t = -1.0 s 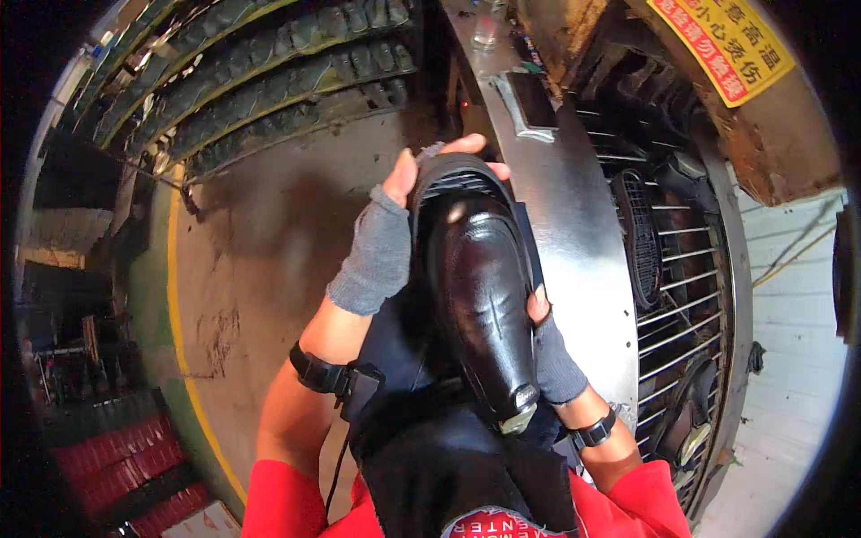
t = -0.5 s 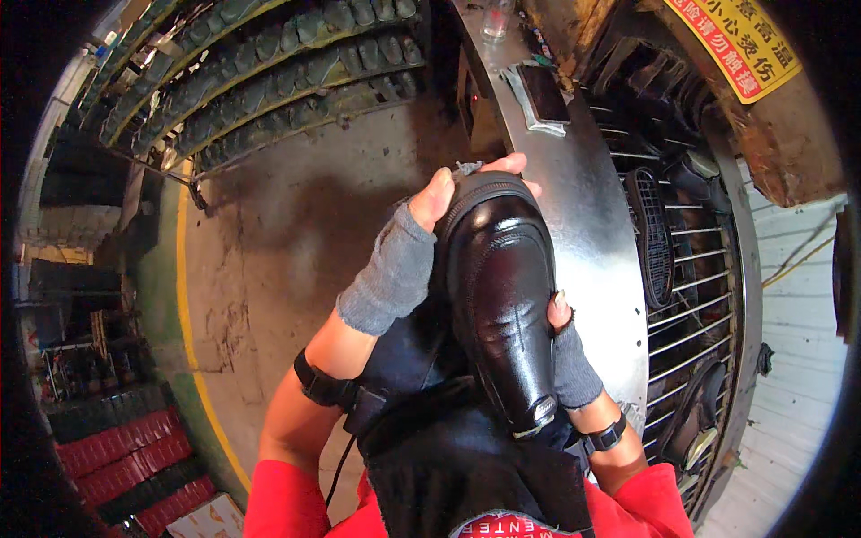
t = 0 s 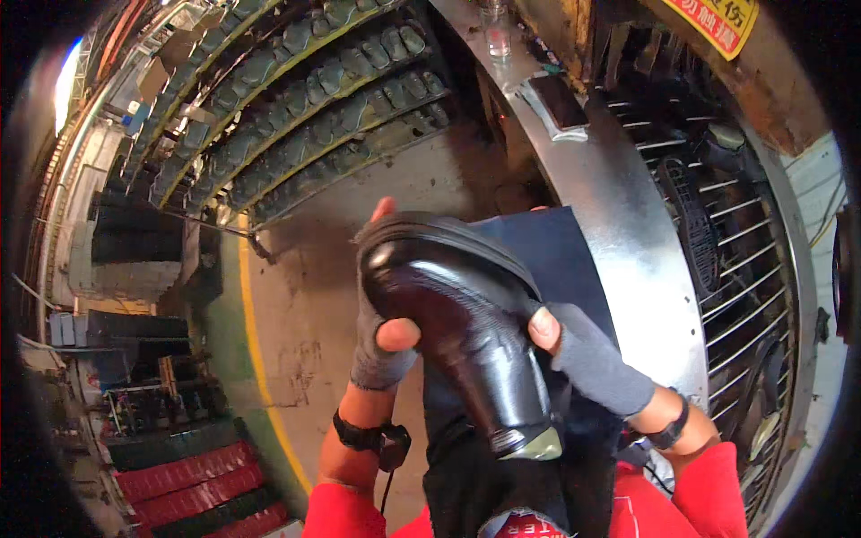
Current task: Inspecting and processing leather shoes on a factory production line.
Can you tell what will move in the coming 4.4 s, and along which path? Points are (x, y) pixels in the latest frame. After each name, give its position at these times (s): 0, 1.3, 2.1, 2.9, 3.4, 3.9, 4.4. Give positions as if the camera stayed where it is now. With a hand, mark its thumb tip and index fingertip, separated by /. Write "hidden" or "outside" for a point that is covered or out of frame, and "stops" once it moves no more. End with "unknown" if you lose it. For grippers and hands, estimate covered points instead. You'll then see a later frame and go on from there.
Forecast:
black leather shoe: (464, 323) (560, 245) (596, 321) (525, 297) (527, 319) (532, 280) (531, 268)
left hand: (409, 341)/(395, 207) (573, 239)/(481, 164) (577, 349)/(513, 268) (509, 371)/(535, 347) (524, 309)/(502, 252) (528, 309)/(511, 260) (521, 267)/(505, 225)
right hand: (522, 319)/(525, 346) (575, 401)/(608, 271) (664, 373)/(632, 310) (553, 259)/(553, 218) (543, 285)/(540, 254) (554, 297)/(559, 266) (544, 246)/(537, 225)

